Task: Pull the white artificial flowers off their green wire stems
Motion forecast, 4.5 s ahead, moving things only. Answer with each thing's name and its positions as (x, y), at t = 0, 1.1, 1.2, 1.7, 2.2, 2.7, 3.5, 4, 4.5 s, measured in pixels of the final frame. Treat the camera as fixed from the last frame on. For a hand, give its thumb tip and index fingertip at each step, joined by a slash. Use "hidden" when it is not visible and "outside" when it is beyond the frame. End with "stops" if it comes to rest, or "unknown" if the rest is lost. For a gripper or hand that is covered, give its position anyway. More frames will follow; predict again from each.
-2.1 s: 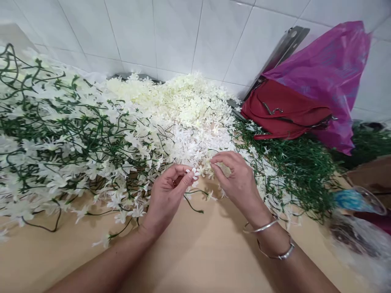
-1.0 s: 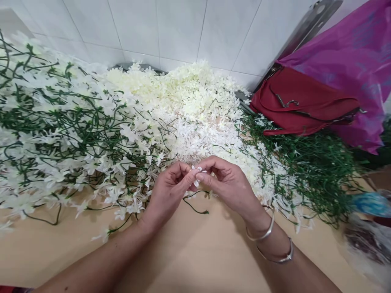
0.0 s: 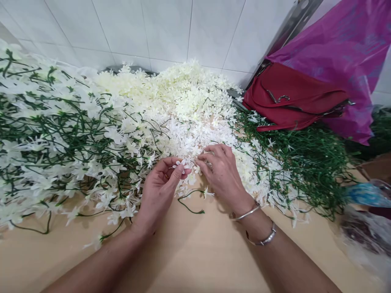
small white artificial flower: (181, 166) (186, 164) (186, 165) (193, 165) (188, 166) (195, 166) (212, 154) (221, 148) (208, 163)
green wire stem with white blossom: (188, 197) (188, 197) (188, 197) (188, 197) (188, 197) (188, 197) (188, 197) (204, 211) (183, 174)
left hand: (189, 163)/(182, 162) (189, 167)/(186, 160) (189, 169)/(187, 162) (191, 171)/(192, 167) (190, 170)/(190, 166) (190, 175)/(194, 170) (204, 208)/(203, 199) (202, 206)/(197, 209) (191, 174)/(192, 171)
right hand: (197, 159)/(195, 162) (193, 166)/(192, 165) (192, 168)/(192, 167) (192, 168)/(195, 160) (193, 169)/(189, 173) (194, 169)/(200, 160) (209, 155)/(213, 156) (219, 145)/(223, 148) (208, 161)/(208, 162)

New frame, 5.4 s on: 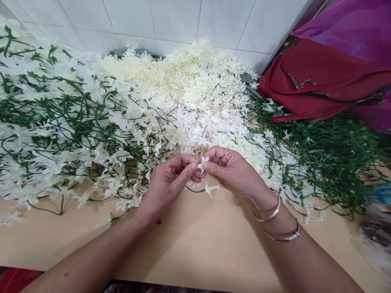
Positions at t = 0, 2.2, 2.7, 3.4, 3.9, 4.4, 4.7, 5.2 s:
left hand: (197, 165)/(198, 169) (133, 156)/(147, 135) (201, 180)/(208, 178) (197, 167)/(201, 161) (197, 170)/(198, 175) (190, 163)/(192, 162) (197, 171)/(201, 166) (193, 158)/(197, 154)
right hand: (201, 165)/(205, 165) (215, 163)/(207, 164) (213, 159)/(209, 165) (202, 161)/(204, 167) (204, 167)/(205, 177) (241, 133)/(239, 127) (222, 145)/(215, 146) (211, 157)/(203, 156)

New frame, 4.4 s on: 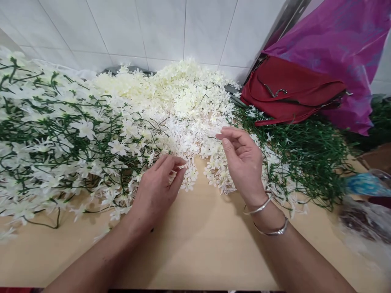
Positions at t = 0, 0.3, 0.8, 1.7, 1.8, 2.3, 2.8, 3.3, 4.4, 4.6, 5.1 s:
small white artificial flower: hidden hidden hidden hidden hidden (191, 155) (199, 152) (187, 162) (191, 160) (191, 159) (212, 146)
left hand: (181, 168)/(183, 167) (189, 176)/(192, 170) (183, 164)/(186, 160) (179, 156)/(179, 151) (175, 153)/(179, 151) (184, 161)/(185, 155) (184, 175)/(187, 179) (185, 159)/(181, 161) (189, 166)/(188, 165) stops
right hand: (223, 139)/(222, 134) (210, 150)/(203, 151) (202, 162)/(194, 161) (202, 158)/(200, 161) (204, 157)/(201, 161) (205, 155)/(202, 157) (206, 152)/(203, 154) (189, 167)/(194, 172) (190, 165)/(194, 172) (191, 165)/(195, 165) (209, 146)/(216, 148)

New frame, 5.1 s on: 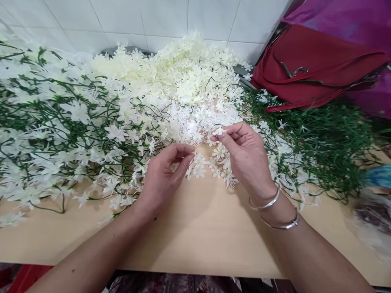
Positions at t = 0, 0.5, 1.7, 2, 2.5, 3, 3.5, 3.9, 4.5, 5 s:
small white artificial flower: (219, 132) (221, 137) (255, 119) (216, 131) (228, 131) (244, 131) (266, 131) (237, 139) (231, 154) (230, 150)
bent green wire stem: hidden hidden hidden hidden hidden hidden (225, 101) (205, 141) (210, 153) (210, 155)
left hand: (191, 157)/(194, 153) (196, 158)/(201, 153) (209, 156)/(218, 143) (207, 123)/(213, 113) (217, 112)/(221, 113) (225, 124)/(230, 126) (220, 100)/(220, 99) (215, 130)/(213, 134) (223, 148)/(222, 152) (223, 148)/(221, 155)
right hand: (215, 132)/(223, 135) (215, 132)/(225, 138) (253, 119)/(255, 121) (217, 136)/(215, 139) (204, 152)/(204, 155) (228, 161)/(226, 174) (272, 129)/(270, 130) (239, 139)/(240, 142) (233, 152)/(232, 154) (229, 146)/(228, 154)

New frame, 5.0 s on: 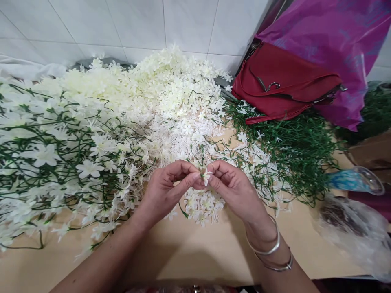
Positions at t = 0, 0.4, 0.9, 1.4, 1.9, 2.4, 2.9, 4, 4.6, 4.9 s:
small white artificial flower: (206, 176) (204, 172) (199, 170) (200, 166) (206, 207) (169, 183) hidden (201, 204) stops
bent green wire stem: (188, 181) (187, 181) (188, 179) (186, 178) (169, 213) (172, 168) (183, 195) (178, 195) stops
small white artificial flower: hidden hidden hidden hidden hidden hidden hidden (165, 155) (178, 157) (183, 160)
left hand: (200, 174)/(199, 180) (200, 173)/(197, 176) (198, 170)/(196, 175) (196, 165)/(193, 169) (201, 205)/(200, 209) (180, 157)/(179, 160) (200, 190)/(204, 189) (172, 150)/(166, 150) (180, 156)/(179, 156) (184, 157)/(183, 155)
right hand: (204, 175)/(206, 178) (202, 171)/(202, 173) (196, 169)/(200, 173) (204, 164)/(204, 164) (193, 187)/(186, 169) (214, 159)/(209, 153) (206, 158)/(202, 159) (194, 171)/(190, 172) (206, 158)/(204, 159) (199, 160)/(201, 160)

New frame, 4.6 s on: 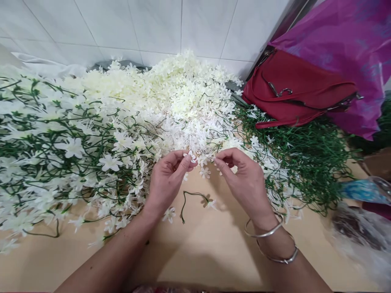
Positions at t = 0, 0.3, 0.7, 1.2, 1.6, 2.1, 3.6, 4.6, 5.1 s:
small white artificial flower: (211, 204) (211, 204) (211, 204) (211, 204) (211, 204) (233, 234) (212, 213) (208, 216) (209, 210)
bent green wire stem: (189, 194) (189, 194) (189, 194) (189, 194) (189, 194) (216, 210) (194, 205) stops
small white artificial flower: (191, 156) (195, 159) (201, 161) (207, 161) (232, 155) (226, 157) (195, 180) (200, 183) (199, 182)
left hand: (194, 156)/(191, 155) (198, 157)/(195, 155) (204, 162)/(204, 159) (206, 169)/(206, 159) (193, 205)/(205, 211) (201, 195)/(206, 195) (190, 184)/(192, 188) (192, 185)/(195, 187) (192, 185)/(195, 189)
right hand: (218, 159)/(216, 160) (212, 161)/(214, 160) (207, 164)/(204, 167) (211, 163)/(211, 166) (229, 156)/(236, 158) (224, 160)/(232, 155) (196, 182)/(200, 181) stops

